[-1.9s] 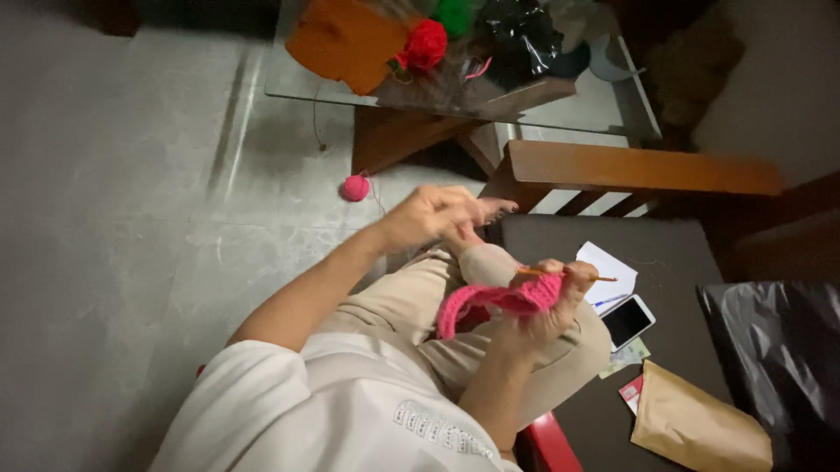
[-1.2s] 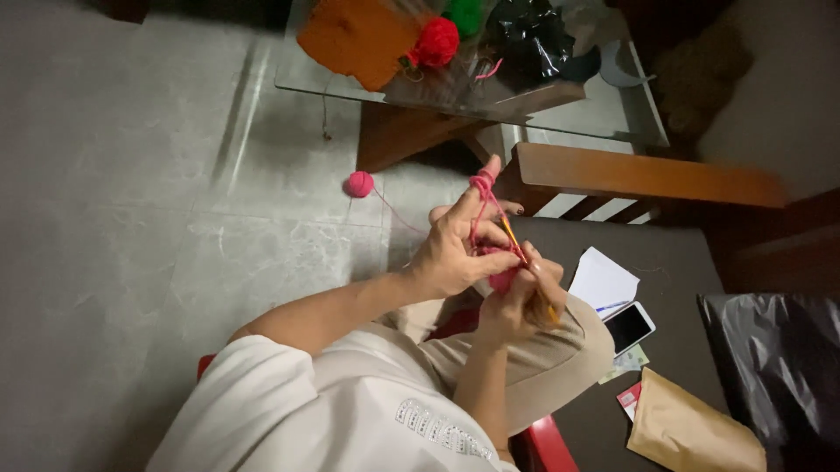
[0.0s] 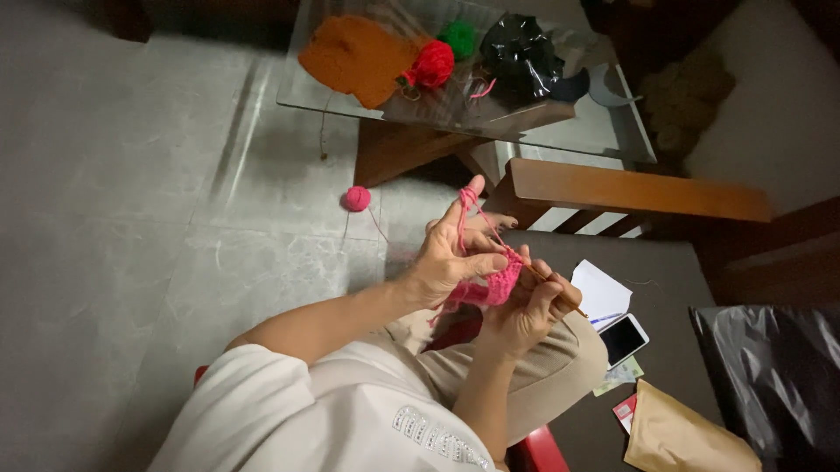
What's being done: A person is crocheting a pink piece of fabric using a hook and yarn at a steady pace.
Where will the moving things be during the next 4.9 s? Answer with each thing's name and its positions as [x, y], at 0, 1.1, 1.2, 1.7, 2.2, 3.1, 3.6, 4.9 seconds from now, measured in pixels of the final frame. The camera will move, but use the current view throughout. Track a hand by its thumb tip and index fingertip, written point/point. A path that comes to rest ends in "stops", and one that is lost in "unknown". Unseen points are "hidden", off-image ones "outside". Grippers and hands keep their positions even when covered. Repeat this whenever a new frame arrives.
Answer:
pink crocheted piece: [493, 285] [511, 273] [510, 274] [497, 280] [509, 278] [491, 271] stops
orange crochet hook: [546, 282] [554, 299] [554, 298] [556, 300] [546, 285] [555, 285] [553, 285] [548, 282]
left hand: [510, 262]/[484, 179] [514, 265]/[477, 172] [515, 263]/[474, 168] [511, 258]/[485, 170] [517, 269]/[472, 178] [507, 256]/[492, 187] [512, 246]/[500, 199] [509, 241]/[501, 208]
right hand: [561, 291]/[555, 284] [562, 308]/[562, 302] [563, 307]/[564, 301] [564, 307]/[564, 299] [558, 294]/[557, 287] [574, 298]/[570, 291] [567, 291]/[563, 286] [556, 289]/[555, 284]

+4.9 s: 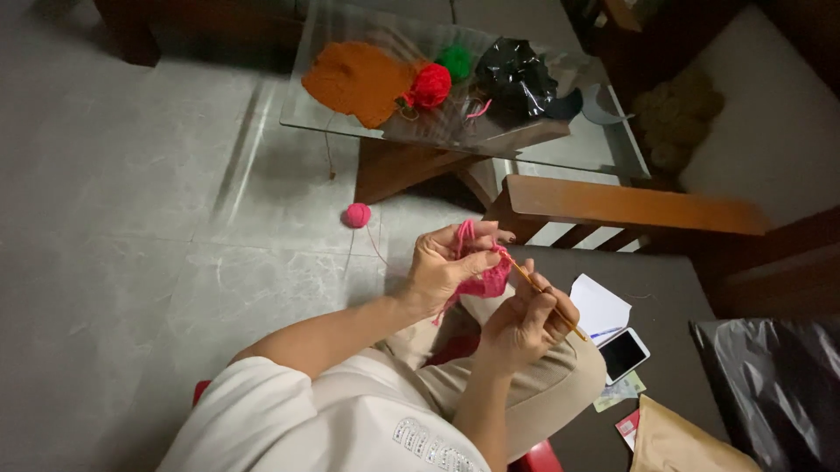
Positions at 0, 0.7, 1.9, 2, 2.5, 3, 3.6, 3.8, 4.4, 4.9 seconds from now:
pink crocheted piece: [487, 279] [487, 277] [487, 276] [487, 275] [479, 278] [472, 278] [492, 278] [492, 281] [497, 306] [498, 293]
orange crochet hook: [545, 295] [535, 289] [536, 290] [533, 281] [536, 281] [536, 288] [535, 287] [532, 283] [551, 294] [531, 282]
left hand: [506, 254]/[497, 223] [510, 250]/[503, 223] [509, 255]/[503, 230] [513, 256]/[508, 230] [498, 250]/[498, 228] [488, 253]/[493, 229] [502, 272]/[500, 221] [504, 273]/[502, 222] [492, 279]/[473, 287] [514, 279]/[506, 207]
right hand: [553, 301]/[552, 297] [537, 294]/[540, 288] [543, 292]/[541, 284] [544, 285]/[542, 279] [550, 282]/[545, 278] [543, 290]/[545, 285] [546, 292]/[545, 287] [548, 293]/[544, 284] [558, 294]/[552, 285] [550, 289]/[543, 284]

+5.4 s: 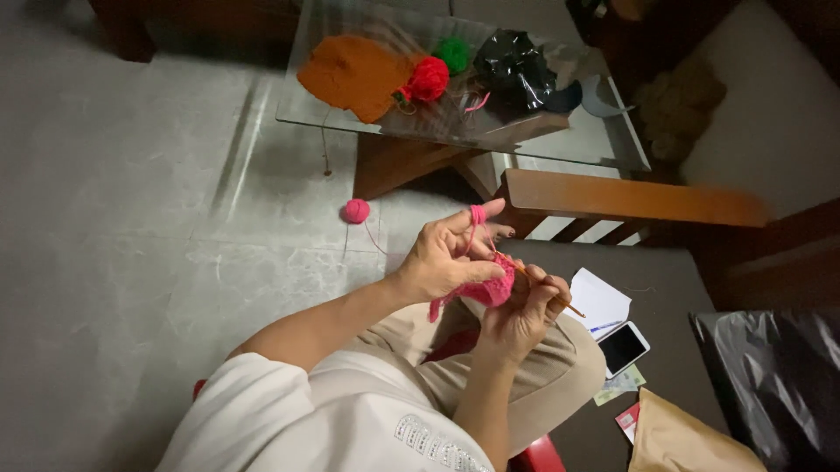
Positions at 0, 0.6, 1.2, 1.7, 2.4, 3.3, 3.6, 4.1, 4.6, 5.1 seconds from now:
pink crocheted piece: [490, 286] [484, 290] [467, 284] [438, 292] [498, 289] [504, 280] [492, 279] [462, 283] [451, 292] [480, 289]
orange crochet hook: [541, 286] [547, 292] [541, 298] [543, 299] [533, 274] [537, 286] [543, 286] [543, 298] [545, 306] [530, 279]
left hand: [508, 273]/[505, 199] [501, 275]/[504, 207] [482, 267]/[502, 222] [472, 277]/[504, 254] [513, 276]/[509, 227] [518, 262]/[510, 231] [513, 260]/[506, 222] [484, 262]/[503, 233] [479, 267]/[500, 247] [499, 279]/[498, 231]
right hand: [556, 291]/[551, 283] [562, 301]/[556, 293] [557, 307]/[552, 297] [559, 296]/[552, 289] [551, 282]/[547, 273] [541, 288]/[541, 284] [560, 294]/[553, 285] [559, 306]/[552, 295] [556, 313]/[549, 301] [552, 286]/[543, 278]

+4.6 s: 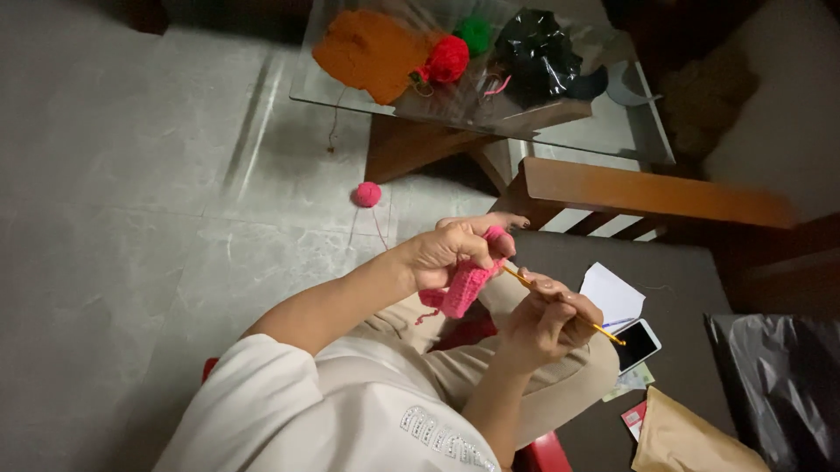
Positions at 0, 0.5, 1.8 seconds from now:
pink crocheted piece: [465, 286] [494, 283] [476, 274]
orange crochet hook: [562, 304] [546, 275] [566, 299]
left hand: [495, 261]/[518, 241] [515, 274]/[517, 224] [503, 255]/[517, 200]
right hand: [573, 312]/[567, 299] [570, 283]/[560, 275] [579, 307]/[575, 296]

